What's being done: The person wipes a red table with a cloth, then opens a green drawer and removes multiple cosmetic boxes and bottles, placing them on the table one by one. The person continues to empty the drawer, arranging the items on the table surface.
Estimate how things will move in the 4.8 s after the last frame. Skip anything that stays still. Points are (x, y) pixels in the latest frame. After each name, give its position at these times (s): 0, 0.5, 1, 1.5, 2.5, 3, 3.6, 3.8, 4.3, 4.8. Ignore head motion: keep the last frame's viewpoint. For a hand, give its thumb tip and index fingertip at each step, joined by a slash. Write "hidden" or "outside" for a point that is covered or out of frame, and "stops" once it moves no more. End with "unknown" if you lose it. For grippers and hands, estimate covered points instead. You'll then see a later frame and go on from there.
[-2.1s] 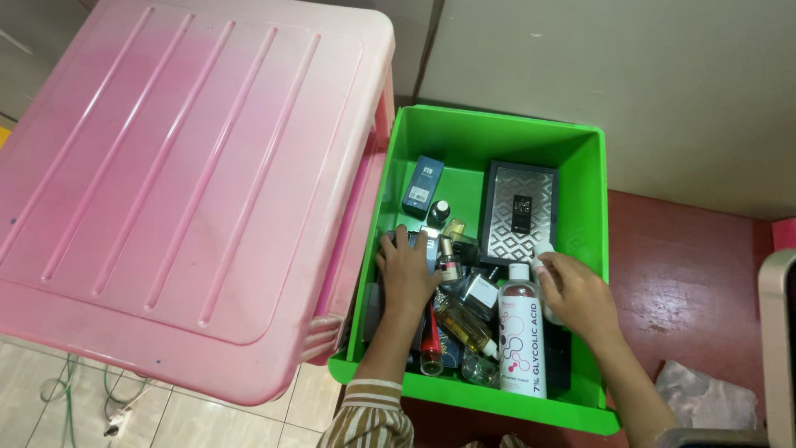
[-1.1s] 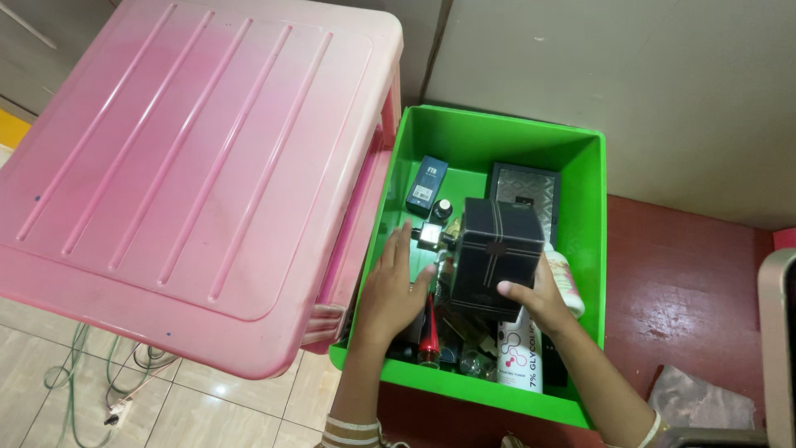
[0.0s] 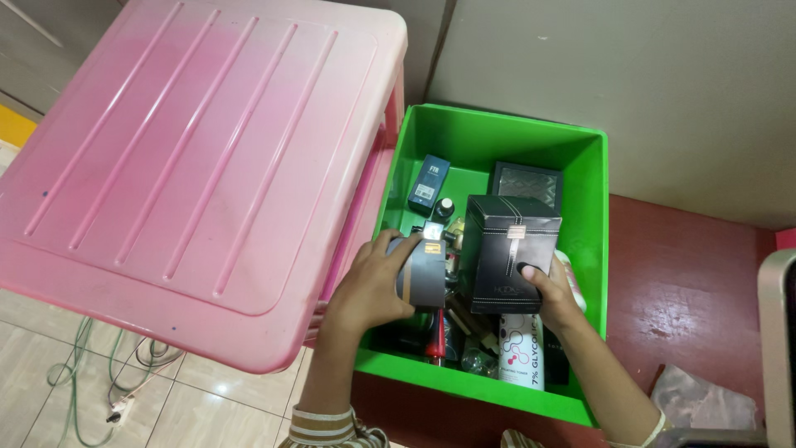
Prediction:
black Hooked perfume box: (511, 254) (540, 260) (748, 291) outside outside outside outside stops
brown Hooked perfume box: (419, 271) (465, 267) (684, 293) outside outside outside outside stops
clear glycolic acid bottle: (521, 348) (521, 348) (521, 348) (521, 348) (521, 348) (521, 348) (521, 348) (521, 348) (536, 315) (505, 284)
left hand: (411, 312)/(421, 234) (448, 214)/(425, 172) (680, 254)/(631, 213) outside outside outside outside outside (556, 343)/(529, 273) (521, 299)/(488, 226)
right hand: (528, 270)/(519, 246) (569, 267)/(552, 244) (778, 300)/(724, 287) outside outside outside outside outside (559, 332)/(545, 276) (548, 292)/(561, 262)

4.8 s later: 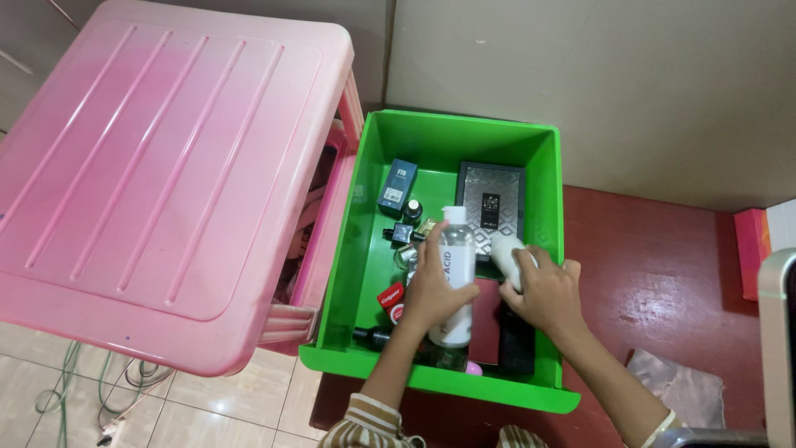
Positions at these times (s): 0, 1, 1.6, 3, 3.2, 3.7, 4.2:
clear glycolic acid bottle: (453, 276) (398, 244) (788, 304) outside outside outside hidden
white bottle with pink label: (512, 259) (536, 265) outside outside outside outside hidden
left hand: (474, 291)/(440, 221) (424, 259)/(355, 219) (758, 343)/(744, 260) outside outside outside (668, 324)/(661, 287)
right hand: (506, 282)/(516, 252) (519, 303)/(526, 250) (700, 327)/(727, 288) outside outside outside (650, 316)/(659, 308)

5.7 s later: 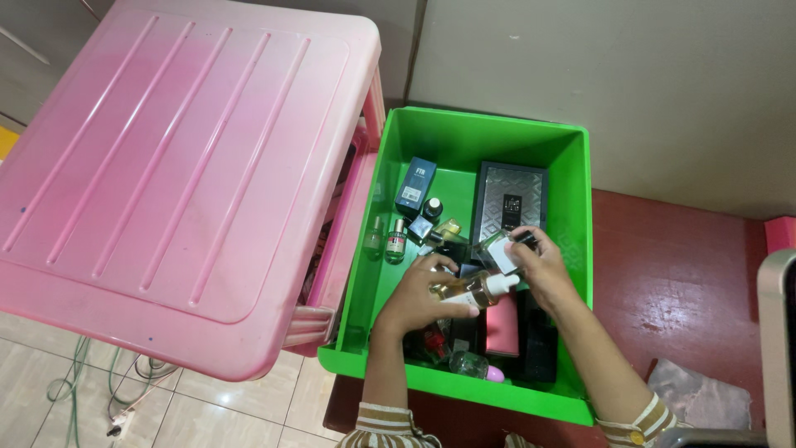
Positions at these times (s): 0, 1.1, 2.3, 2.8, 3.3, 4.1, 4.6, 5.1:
amber dropper bottle: (473, 291) (428, 247) (399, 244) (475, 270) (658, 314) outside outside outside
clear perfume bottle with black cap: (504, 251) (448, 249) (427, 244) (502, 274) (681, 342) outside outside outside
small glass bottle with pink cap: (475, 366) (475, 366) (486, 340) (542, 267) (686, 355) outside outside outside
red Colgate toothpaste tube: (434, 339) hidden (487, 275) (576, 258) (750, 347) outside stops
left hand: (473, 317)/(458, 285) (425, 249)/(440, 244) (393, 249)/(415, 240) (472, 276)/(485, 268) (655, 315)/(653, 316) outside outside outside
right hand: (505, 246)/(509, 231) (444, 337)/(429, 305) (497, 311)/(483, 289) (569, 259)/(554, 263) (669, 377)/(661, 333) outside outside outside

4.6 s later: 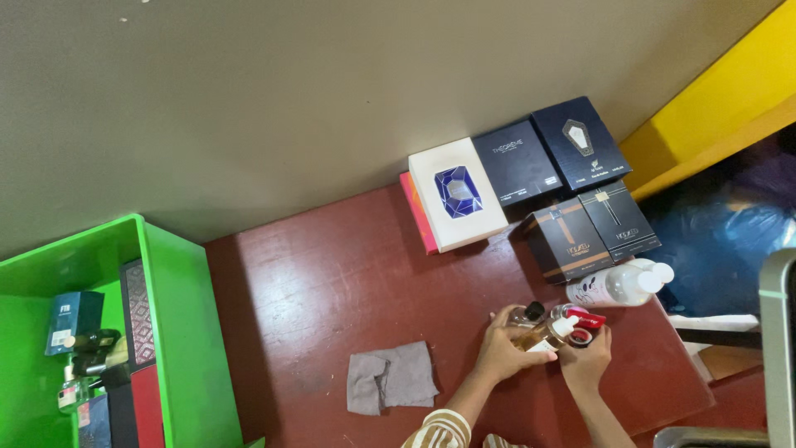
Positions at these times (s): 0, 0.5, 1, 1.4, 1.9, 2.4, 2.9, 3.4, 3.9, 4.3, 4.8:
amber dropper bottle: (545, 336) (552, 352) (551, 355) (545, 366) (574, 367) (574, 343) (580, 339) (580, 339) hidden hidden hidden
clear perfume bottle with black cap: (524, 316) (531, 316) (544, 319) (545, 317) (545, 317) (545, 317) (545, 317) (545, 317) hidden hidden hidden
small glass bottle with pink cap: (560, 316) (566, 297) (566, 297) (566, 297) (566, 297) (566, 297) (566, 297) (566, 297) hidden hidden hidden
red Colgate toothpaste tube: (582, 326) (590, 325) (598, 338) (618, 337) (604, 337) (608, 338) (620, 333) (620, 333) hidden hidden hidden
square black perfume bottle: (199, 416) (199, 416) (199, 416) (199, 416) (199, 416) (199, 416) (199, 416) (199, 416) (199, 416) (207, 421) (218, 433)
left hand: (551, 360)/(536, 334) (547, 370)/(539, 326) (542, 372)/(540, 334) (533, 377)/(534, 342) (556, 376)/(554, 341) (564, 354)/(552, 325) (551, 366)/(533, 336) (482, 399)/(465, 368) outside (216, 435)/(219, 431) (248, 447)/(261, 444)
right hand: (556, 330)/(582, 318) (561, 325)/(584, 317) (566, 336)/(590, 334) (604, 342)/(605, 337) (582, 342)/(598, 327) (589, 349)/(596, 328) (592, 365)/(619, 349) (532, 438)/(540, 436) (297, 378)/(286, 377) (210, 428)/(201, 390) (229, 442)/(215, 423)

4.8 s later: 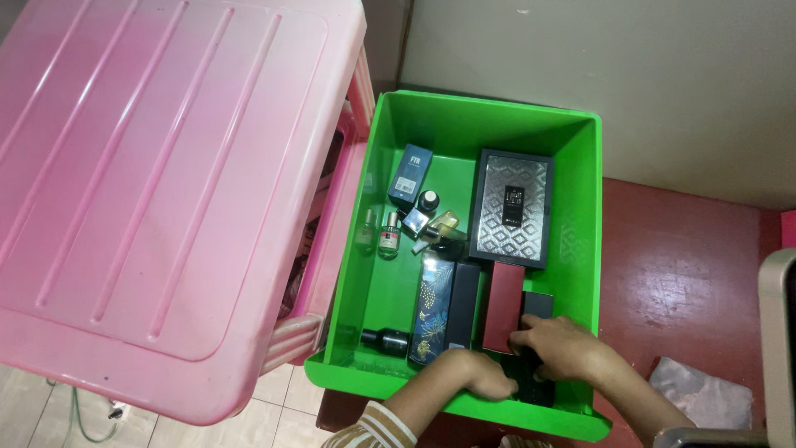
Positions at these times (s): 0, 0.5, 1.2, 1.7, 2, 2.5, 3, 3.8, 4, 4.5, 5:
square black perfume bottle: (532, 366) (534, 370) (449, 254) (465, 259) (462, 258) (459, 266) (461, 278) (504, 230) (510, 228) (501, 233) (617, 277)
round black bottle: (387, 341) (387, 341) hidden hidden hidden (417, 316) (441, 303) (525, 223) (531, 223) (518, 227) (646, 275)
small clear bottle with metallic cap: (389, 236) (389, 236) (389, 236) (389, 236) (389, 236) (389, 236) (389, 236) (394, 229) (398, 230) (405, 232) (567, 246)
left hand: (512, 386)/(496, 382) (468, 316)/(454, 325) (445, 271)/(430, 256) (404, 365)/(408, 334) (406, 378)/(404, 353) (415, 341)/(402, 321) (441, 325)/(441, 296) (421, 236)/(399, 212) (410, 241)/(395, 211) (423, 248)/(400, 239) (593, 256)/(548, 224)
right hand: (541, 381)/(518, 351) (543, 390)/(522, 359) (455, 265)/(452, 248) (467, 255)/(466, 239) (463, 255)/(460, 242) (462, 268)/(457, 239) (482, 284)/(450, 297) (543, 207)/(512, 222) (552, 207)/(521, 220) (536, 210)/(507, 225) (681, 260)/(626, 265)

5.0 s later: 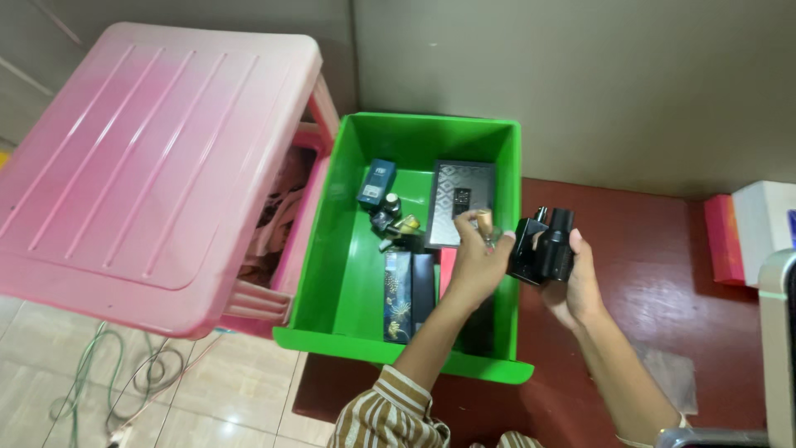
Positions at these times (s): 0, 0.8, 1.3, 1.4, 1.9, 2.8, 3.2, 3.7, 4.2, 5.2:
square black perfume bottle: (529, 250) outside outside outside outside outside outside outside hidden hidden
round black bottle: (556, 248) outside outside outside outside outside outside outside outside hidden
small clear bottle with metallic cap: (488, 229) (793, 393) outside outside outside outside outside outside outside hidden
left hand: (511, 235)/(477, 215) outside outside outside outside (775, 427)/(791, 405) (768, 417)/(773, 395) outside (765, 388)/(741, 320) (403, 251)/(376, 239)
right hand: (580, 232)/(542, 242) outside/(790, 415) outside outside outside outside outside outside (721, 363)/(750, 356) (417, 259)/(411, 231)

